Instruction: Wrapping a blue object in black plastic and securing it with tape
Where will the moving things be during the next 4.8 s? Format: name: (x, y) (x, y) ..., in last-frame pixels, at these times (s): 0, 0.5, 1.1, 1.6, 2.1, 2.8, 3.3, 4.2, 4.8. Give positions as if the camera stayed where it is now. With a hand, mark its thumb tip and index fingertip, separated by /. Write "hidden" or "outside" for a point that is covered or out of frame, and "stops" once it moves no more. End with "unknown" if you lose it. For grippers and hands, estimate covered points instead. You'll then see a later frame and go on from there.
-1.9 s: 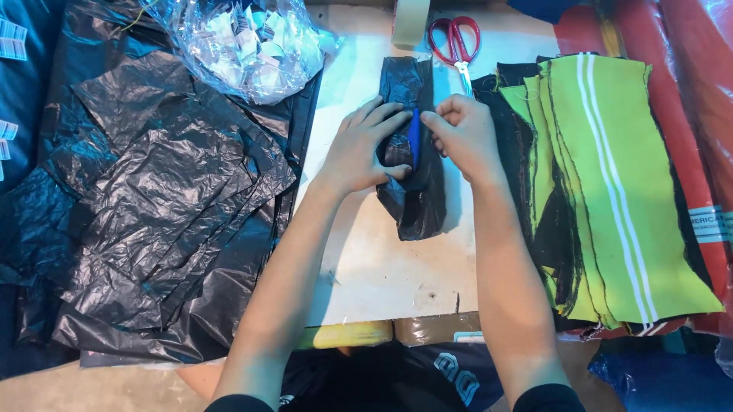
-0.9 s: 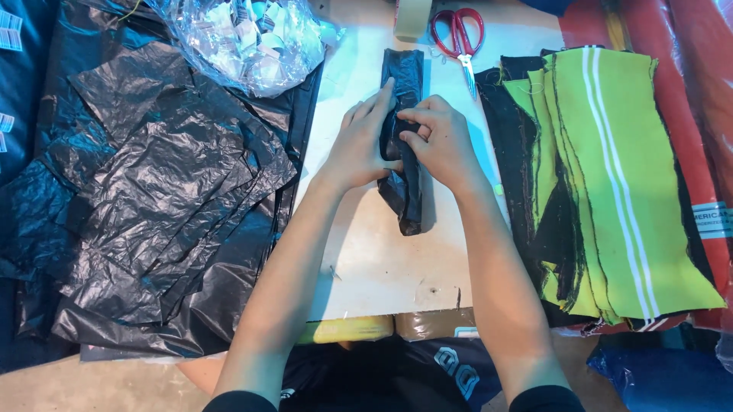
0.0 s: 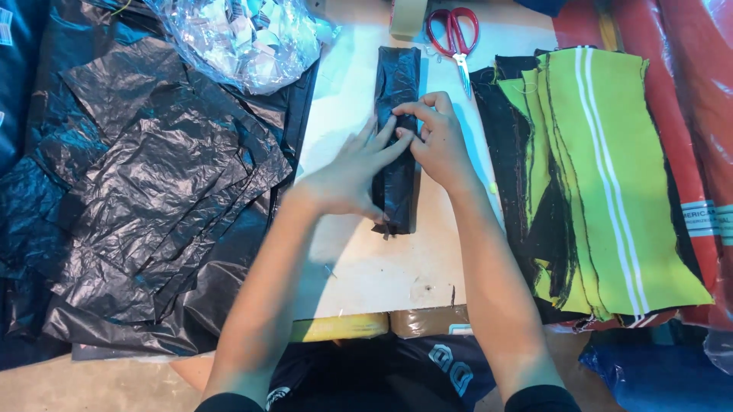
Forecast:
left hand: (388, 223)/(411, 135) (406, 135)/(399, 87) (389, 115)/(393, 99) (387, 129)/(392, 118) (401, 149)/(397, 114) (405, 186)/(394, 119) (387, 160)/(393, 121) (397, 160)/(398, 115) (408, 161)/(401, 111)
right hand: (400, 129)/(395, 113) (396, 129)/(399, 97) (394, 132)/(415, 78) (406, 118)/(418, 100) (414, 135)/(412, 101) (406, 141)/(410, 98) (408, 140)/(411, 98) (405, 141)/(409, 98) (421, 115)/(414, 101)

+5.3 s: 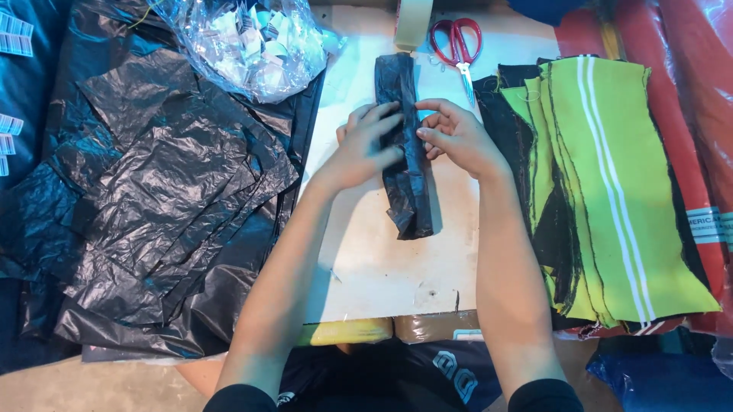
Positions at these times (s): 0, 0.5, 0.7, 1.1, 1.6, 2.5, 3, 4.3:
black plastic-wrapped bundle: (404, 145) (406, 145) (405, 145) (404, 143) (403, 143) (386, 129) (388, 133) (515, 79)
left hand: (404, 149)/(404, 119) (409, 148)/(406, 119) (408, 148)/(404, 121) (398, 149)/(399, 112) (396, 140)/(393, 116) (380, 110)/(348, 87) (374, 102)/(341, 83) (415, 141)/(410, 152)
right hand: (418, 131)/(414, 106) (418, 131)/(415, 105) (415, 131)/(413, 107) (408, 132)/(416, 106) (406, 128)/(418, 120) (393, 127)/(402, 102) (391, 143)/(392, 137) (526, 73)/(516, 67)

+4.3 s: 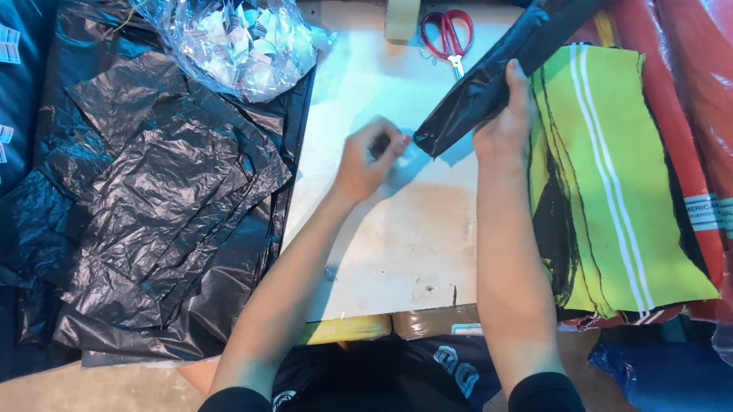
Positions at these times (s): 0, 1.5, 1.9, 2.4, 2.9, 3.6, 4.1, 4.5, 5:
black plastic-wrapped bundle: (504, 71) (375, 119) (412, 108) (398, 112) (397, 112) (404, 124) stops
roll of clear tape: (402, 17) (402, 17) (402, 17) (402, 17) (402, 17) (402, 17) (402, 4) (374, 77) (373, 91)
left hand: (404, 137)/(400, 148) (361, 106)/(340, 87) (352, 96)/(335, 72) (391, 125)/(396, 93) (383, 116)/(393, 99) (323, 94)/(336, 86) (328, 88)/(336, 77) (359, 122)/(329, 60) (386, 128)/(319, 64)
right hand: (515, 64)/(506, 58) (376, 130)/(379, 115) (406, 119)/(416, 100) (401, 106)/(403, 101) (393, 126)/(402, 110) (417, 26)/(431, 15) (409, 23)/(404, 19) (394, 120)/(388, 110) (397, 119)/(388, 119)

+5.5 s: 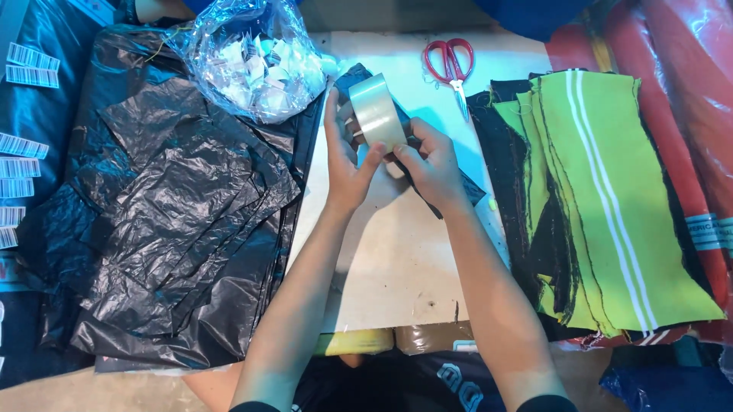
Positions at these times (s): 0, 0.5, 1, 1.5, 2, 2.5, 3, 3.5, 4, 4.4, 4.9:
roll of clear tape: (376, 112) (386, 115) (382, 114) (378, 115) (378, 115) (385, 106) (396, 107) (387, 111) (399, 107) (396, 107) (384, 114)
left hand: (383, 148)/(328, 93) (399, 151)/(343, 89) (403, 151)/(342, 90) (403, 152)/(339, 92) (403, 152)/(342, 93) (379, 142)/(341, 92) (364, 129)/(367, 122) (355, 129)/(355, 133) (357, 126)/(356, 109) (362, 123)/(363, 118) (348, 131)/(353, 135)
right hand: (396, 143)/(388, 141) (413, 137)/(400, 136) (413, 136)/(400, 126) (410, 135)/(396, 123) (409, 137)/(397, 123) (396, 137)/(418, 85) (388, 138)/(425, 89) (375, 144)/(410, 94) (381, 140)/(424, 91) (380, 140)/(420, 93) (370, 146)/(409, 98)

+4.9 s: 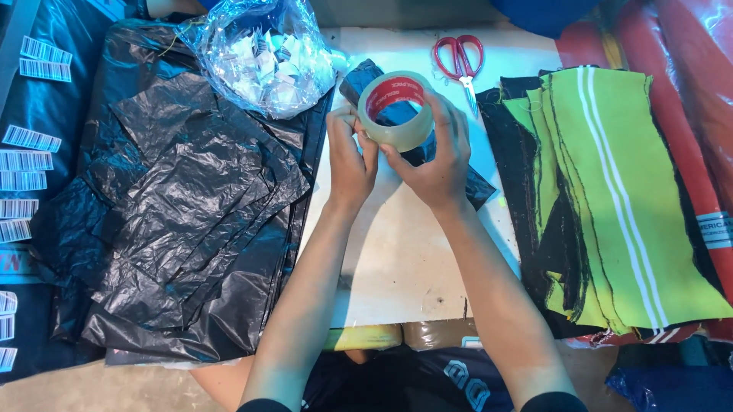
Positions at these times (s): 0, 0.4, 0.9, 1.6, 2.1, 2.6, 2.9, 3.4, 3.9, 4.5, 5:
roll of clear tape: (396, 110) (414, 103) (410, 104) (422, 99) (419, 100) (424, 100) (429, 100) (431, 103) (435, 107) (423, 94) (407, 84)
left hand: (360, 127)/(365, 130) (379, 122)/(379, 102) (371, 119)/(376, 115) (381, 134)/(385, 136) (382, 126)/(362, 95) (391, 135)/(395, 134) (393, 137)/(400, 134) (391, 142)/(397, 142) (392, 141)/(397, 139) (379, 127)/(381, 118) (362, 116)/(366, 112)
right hand: (381, 142)/(421, 94) (394, 136)/(441, 90) (393, 138)/(435, 91) (404, 129)/(454, 84) (400, 129)/(449, 85) (406, 126)/(456, 82) (411, 124)/(463, 78) (413, 125)/(460, 71) (415, 126)/(463, 70) (463, 77)/(460, 63) (462, 112)/(476, 101)

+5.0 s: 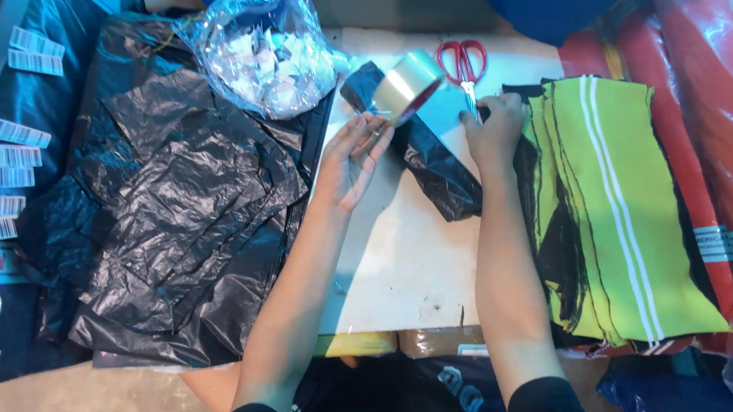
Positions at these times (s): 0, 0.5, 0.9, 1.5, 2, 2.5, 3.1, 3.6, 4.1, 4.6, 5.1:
roll of clear tape: (409, 87) (393, 82) (393, 81) (392, 80) (393, 78) (378, 77) (406, 85) (408, 86) (405, 87) (446, 64) (522, 40)
red-handled scissors: (466, 78) (478, 75) (508, 105) (484, 139) (491, 119) (465, 141) (419, 161) (416, 150) (415, 151) (476, 117) (458, 124)
left hand: (362, 119)/(366, 115) (348, 117)/(352, 114) (345, 118)/(355, 115) (340, 116)/(355, 113) (344, 116)/(358, 112) (341, 116)/(347, 111) (357, 120)/(359, 119) (364, 122)/(365, 121) (364, 123)/(364, 122) (352, 118)/(351, 120) (360, 123)/(358, 128)
right hand: (463, 115)/(477, 105) (498, 101)/(492, 109) (563, 76)/(547, 71) (471, 142)/(496, 135) (491, 130)/(501, 116) (462, 177)/(441, 123) (417, 167)/(402, 161) (417, 146)/(405, 156) (414, 147)/(401, 155) (468, 106)/(470, 101) (464, 123)/(462, 117)

